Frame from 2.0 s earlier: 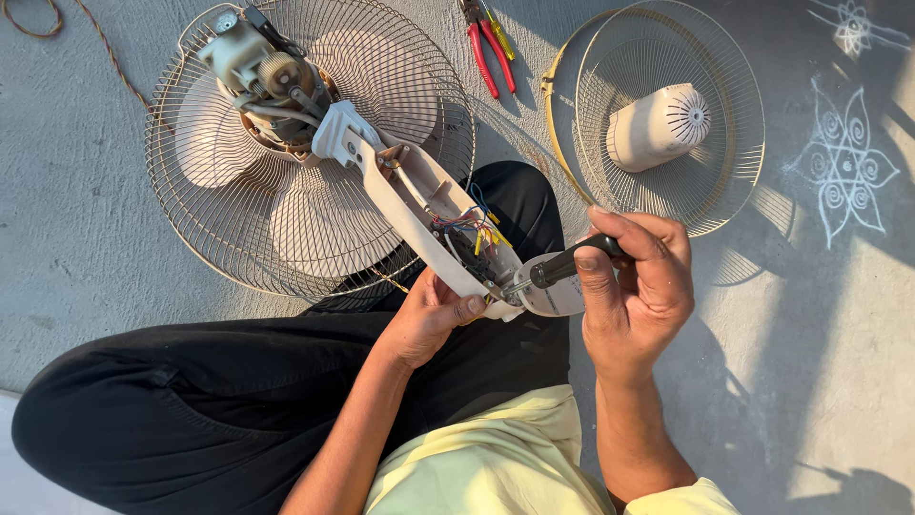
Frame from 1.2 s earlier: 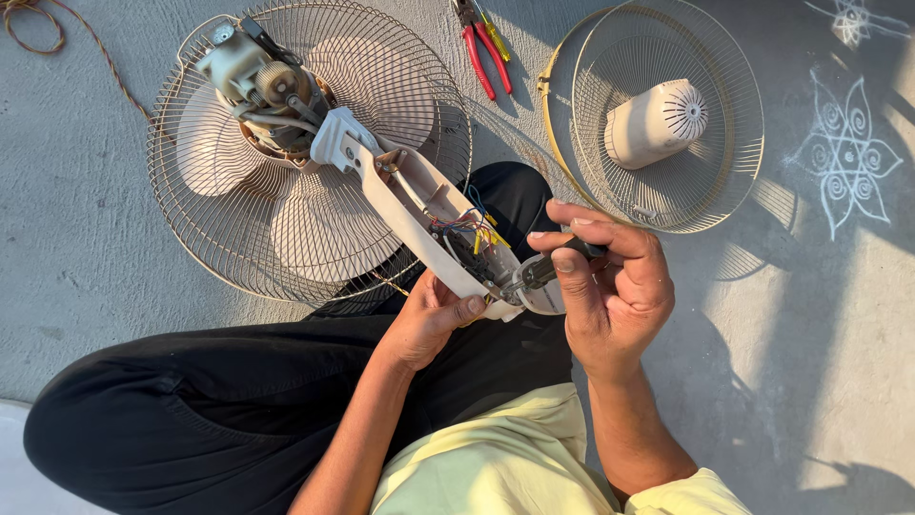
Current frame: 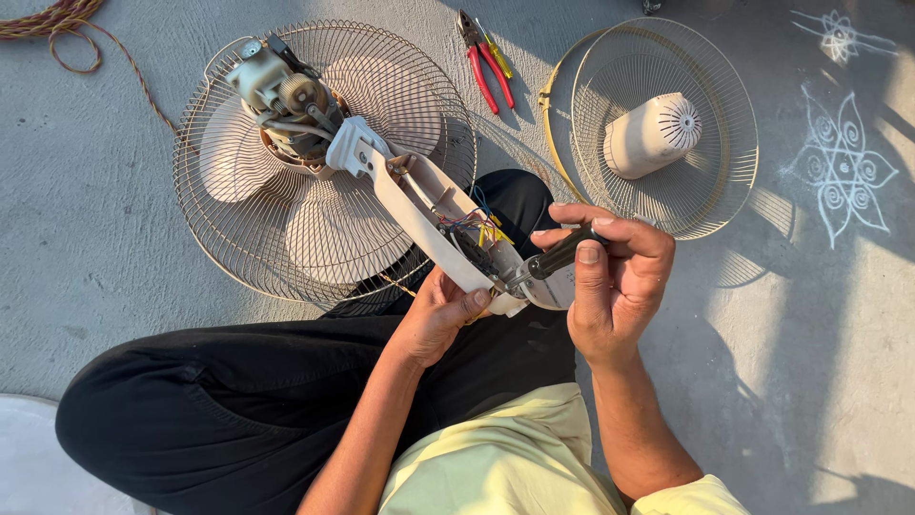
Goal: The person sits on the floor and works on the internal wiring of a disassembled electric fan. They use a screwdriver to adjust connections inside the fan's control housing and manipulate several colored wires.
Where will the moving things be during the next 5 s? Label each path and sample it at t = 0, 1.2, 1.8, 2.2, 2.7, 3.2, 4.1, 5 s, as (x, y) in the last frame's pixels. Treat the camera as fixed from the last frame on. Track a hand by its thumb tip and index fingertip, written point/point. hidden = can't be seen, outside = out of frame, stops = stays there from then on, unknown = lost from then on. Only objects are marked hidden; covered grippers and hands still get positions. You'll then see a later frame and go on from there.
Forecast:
black-handled screwdriver: (555, 257) (553, 255) (555, 259) (557, 256) (571, 259) (544, 289) (542, 281) (538, 280)
left hand: (489, 293)/(486, 251) (487, 297)/(484, 257) (473, 283)/(482, 263) stops
right hand: (583, 244)/(607, 223) (556, 253)/(584, 221) (574, 250)/(594, 218) (588, 243)/(593, 217) (607, 252)/(617, 213) (516, 298)/(518, 281) stops

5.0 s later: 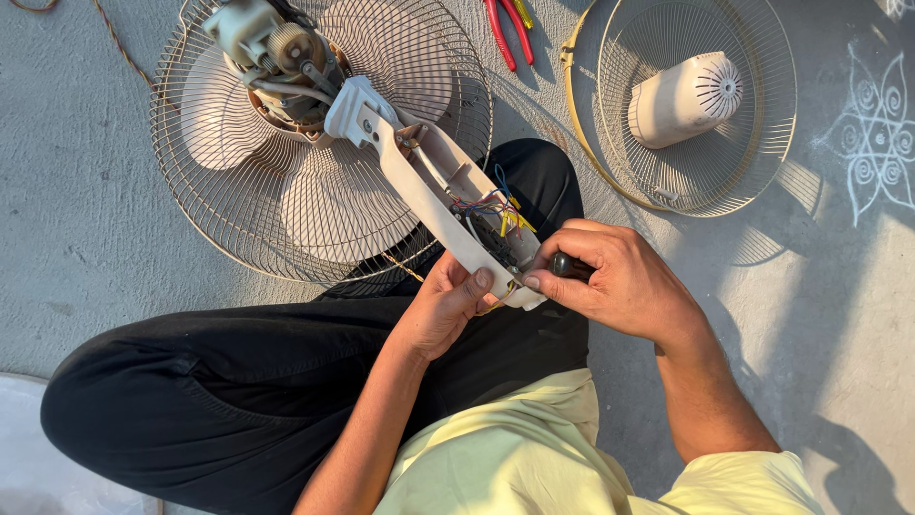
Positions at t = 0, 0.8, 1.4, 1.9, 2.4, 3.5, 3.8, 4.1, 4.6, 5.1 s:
black-handled screwdriver: (562, 265) (567, 263) (563, 273) (563, 277) (582, 259) (539, 78) (541, 82) (552, 72) (577, 244) (558, 250)
right hand: (532, 284)/(537, 268) (536, 279)/(537, 265) (538, 287)/(531, 264) (541, 288)/(538, 276) (557, 275)/(554, 265) (529, 91)/(531, 85) (531, 97)/(538, 90) (533, 83)/(548, 81) (539, 261)/(542, 248) (527, 265)/(530, 252)

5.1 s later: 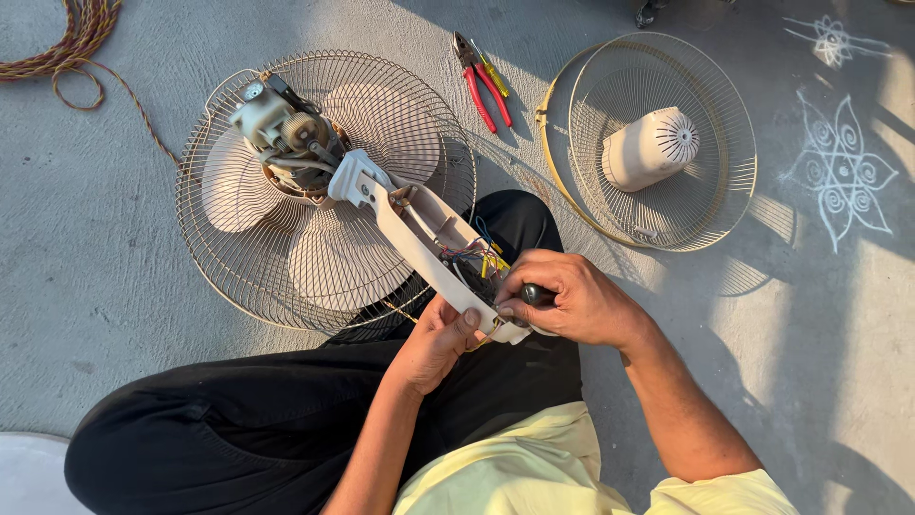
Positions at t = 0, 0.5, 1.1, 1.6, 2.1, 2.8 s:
black-handled screwdriver: (532, 296) (526, 305) (576, 274) (569, 272) stops
right hand: (505, 312)/(506, 300) (507, 316)/(504, 302) (601, 274)/(614, 240) (588, 267)/(609, 233) (588, 269)/(609, 235) (588, 275)/(611, 241)

